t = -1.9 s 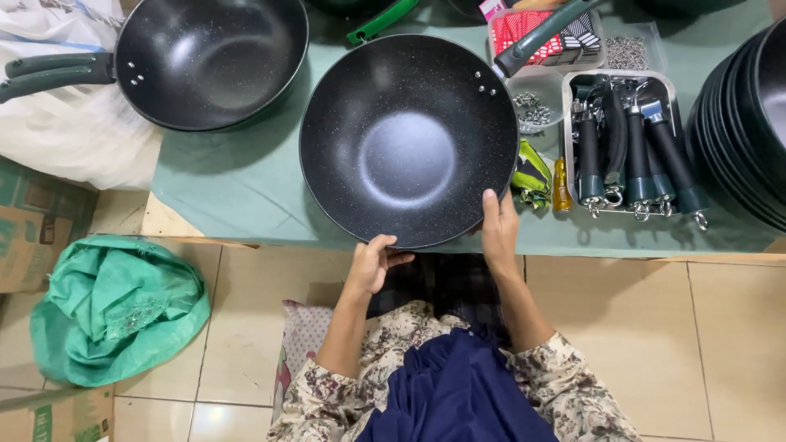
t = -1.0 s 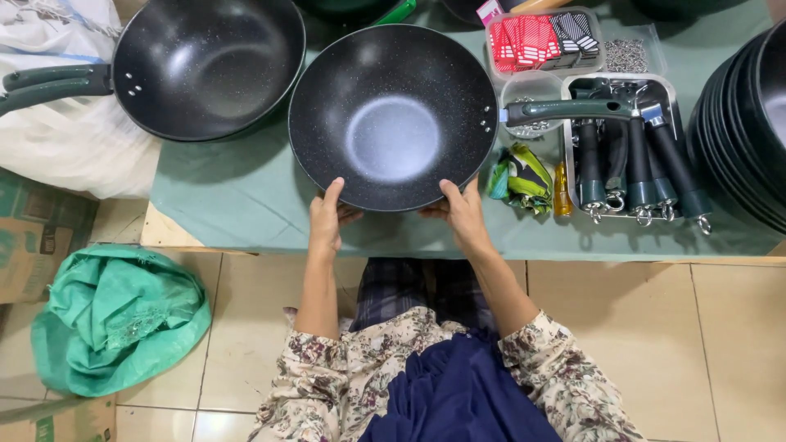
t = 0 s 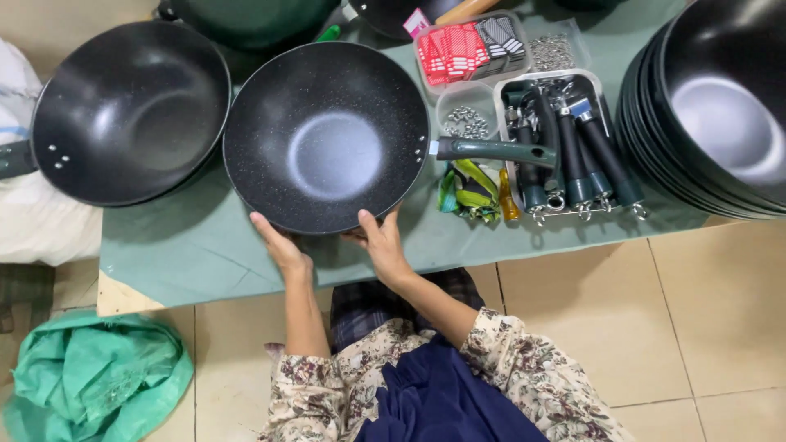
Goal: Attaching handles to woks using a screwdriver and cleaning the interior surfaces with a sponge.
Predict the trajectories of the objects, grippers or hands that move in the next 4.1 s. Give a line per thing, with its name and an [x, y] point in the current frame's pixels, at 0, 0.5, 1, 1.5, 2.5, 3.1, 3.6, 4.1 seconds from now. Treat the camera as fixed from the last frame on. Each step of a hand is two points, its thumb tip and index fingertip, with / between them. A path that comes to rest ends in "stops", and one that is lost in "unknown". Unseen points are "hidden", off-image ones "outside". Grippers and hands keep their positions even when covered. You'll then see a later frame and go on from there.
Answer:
black-and-white striped tag: hidden hidden hidden hidden [520, 52] [516, 59] [460, 155] [429, 257]
small metal ball chain: hidden hidden hidden hidden hidden [565, 32] [513, 127] [442, 240]
left hand: [250, 205]/[261, 205] [268, 198]/[265, 201] [368, 137]/[375, 118] [500, 81]/[502, 64] [511, 44]/[512, 49] [512, 40]/[513, 56] [457, 148]/[464, 156] [424, 248]/[434, 249]
right hand: [363, 209]/[396, 185] [330, 214]/[345, 206] [443, 200]/[426, 193] [522, 50]/[530, 43] [546, 70]/[546, 63] [564, 13]/[569, 17] [520, 106]/[518, 113] [455, 226]/[452, 229]

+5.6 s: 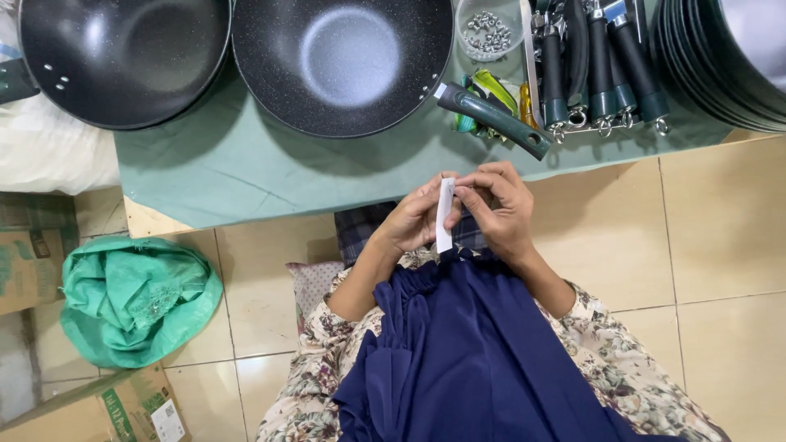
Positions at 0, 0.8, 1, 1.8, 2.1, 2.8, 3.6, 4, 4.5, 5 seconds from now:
black-and-white striped tag: [445, 215] [458, 205] [456, 209] [501, 166] [495, 157] [488, 157] [496, 151] [498, 151] [495, 150] [490, 150]
small metal ball chain: [456, 188] [465, 182] [467, 180] [508, 170] [503, 156] [502, 151] hidden hidden hidden hidden
left hand: [443, 191]/[458, 183] [457, 187]/[460, 175] [460, 182]/[462, 173] [490, 161]/[488, 159] [490, 152]/[485, 151] [495, 154]/[494, 150] [529, 163]/[527, 168] [525, 155]/[524, 158] stops
right hand: [460, 185]/[462, 178] [470, 181]/[473, 176] [471, 181]/[472, 176] [511, 176]/[511, 171] [518, 158]/[522, 166] [552, 141]/[526, 154] [564, 141]/[521, 134] [548, 143]/[528, 139] [522, 155]/[516, 147] [504, 158]/[504, 155]

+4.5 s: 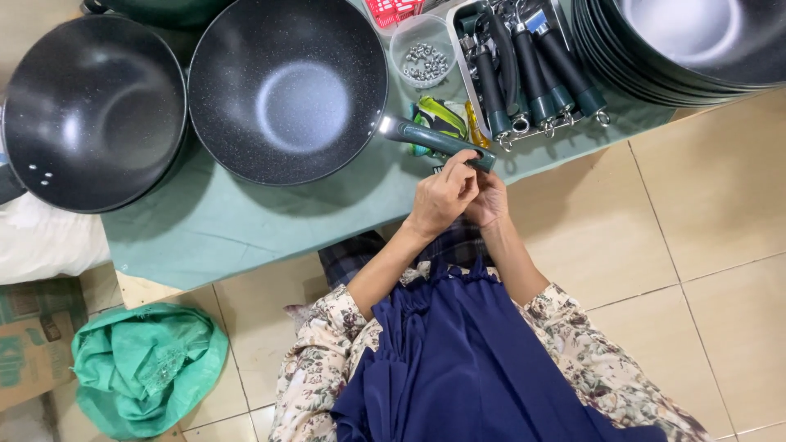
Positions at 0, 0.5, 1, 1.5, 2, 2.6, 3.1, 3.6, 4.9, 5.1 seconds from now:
black-and-white striped tag: [442, 172] [438, 172] [439, 169] [443, 170] [446, 172] [443, 173] [449, 164] [464, 174] [478, 173] [480, 173]
right hand: [480, 168]/[473, 162] [467, 172]/[467, 169] [481, 167]/[475, 156] [485, 186]/[464, 154] [487, 179]/[471, 145] [480, 175]/[472, 154] [478, 168]/[479, 159] [477, 167]/[477, 152] [489, 164]/[487, 152] [494, 165]/[490, 156]

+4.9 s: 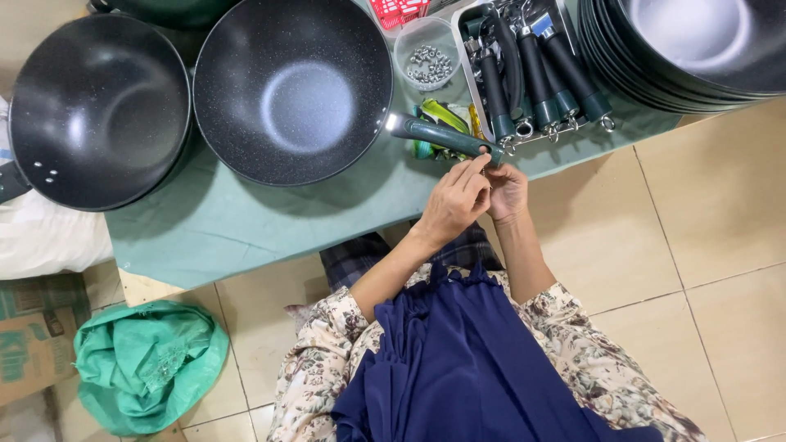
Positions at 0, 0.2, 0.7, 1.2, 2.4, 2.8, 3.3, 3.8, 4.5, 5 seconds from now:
small metal ball chain: hidden [487, 162] [484, 161] [481, 161] [483, 158] hidden hidden hidden hidden [485, 145]
left hand: [486, 182]/[484, 186] [482, 184]/[481, 187] [483, 184]/[482, 188] [470, 178]/[470, 180] [473, 165]/[475, 161] [475, 157]/[475, 133] [470, 149]/[478, 126] [479, 153]/[479, 146] stops
right hand: [493, 168]/[491, 156] [497, 169]/[494, 160] [497, 163]/[489, 143] [492, 152]/[489, 148] [487, 152]/[484, 142] [486, 154]/[485, 142] [482, 145]/[480, 144] [487, 145]/[485, 143] [490, 142]/[486, 138] [489, 140]/[487, 135]

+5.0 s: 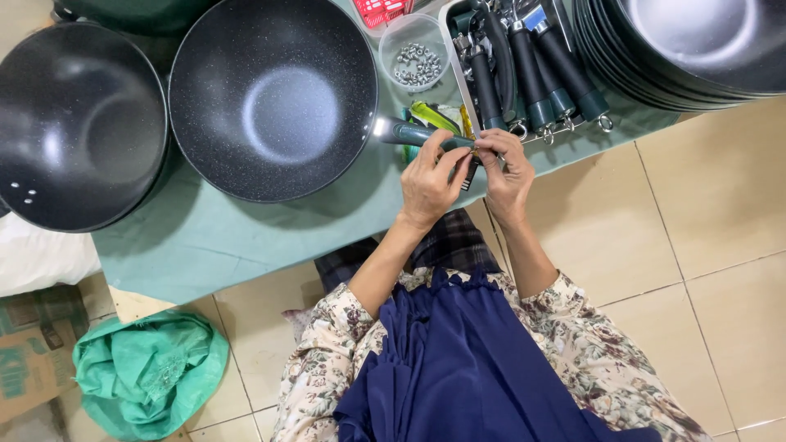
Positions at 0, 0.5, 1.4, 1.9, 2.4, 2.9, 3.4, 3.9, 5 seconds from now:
black-and-white striped tag: [469, 176] [466, 174] [460, 172] [463, 170] [458, 169] [459, 168] [456, 169] [453, 168] [460, 177]
right hand: [480, 145]/[478, 141] [483, 146]/[495, 128] [484, 148]/[494, 131] [479, 152]/[489, 138] [477, 153]/[484, 139] [478, 151]/[487, 141] [477, 152]/[481, 143] [479, 153]/[488, 139] [477, 158]/[476, 151]

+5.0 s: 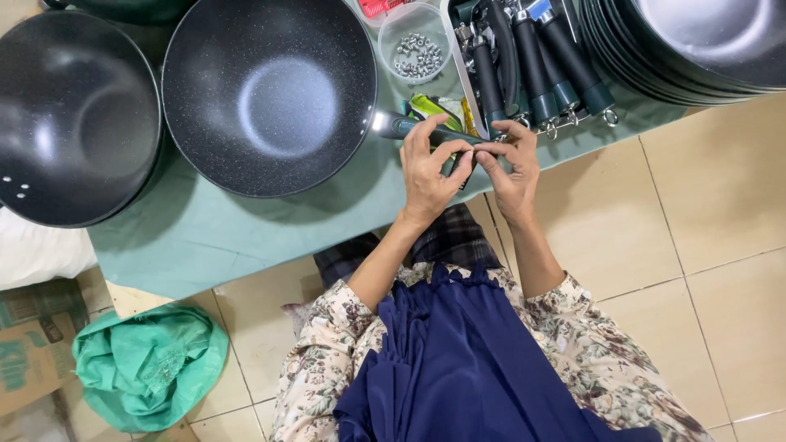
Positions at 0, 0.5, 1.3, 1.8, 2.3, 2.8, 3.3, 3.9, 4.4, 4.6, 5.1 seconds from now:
green and yellow patterned cleaning cloth: [432, 110] [432, 110] [432, 110] [432, 110] [432, 110] [432, 110] [432, 110] [426, 114] [402, 174] [416, 176] [424, 175]
left hand: [470, 151]/[469, 148] [467, 148]/[465, 148] [473, 148]/[467, 150] [473, 150]/[466, 151] [477, 144]/[473, 143] [473, 145]/[472, 144] [433, 151]/[433, 142] [389, 169]/[394, 158] [376, 177]/[373, 163] [377, 182]/[373, 164] [398, 196]/[376, 162]
right hand: [479, 151]/[478, 144] [476, 147]/[477, 143] [479, 145]/[483, 142] [477, 143]/[482, 142] [481, 143]/[485, 143] [481, 146]/[484, 145] [500, 152]/[492, 145] [433, 163]/[420, 131] [414, 186]/[409, 164] [438, 173]/[429, 151] [449, 188]/[452, 149]

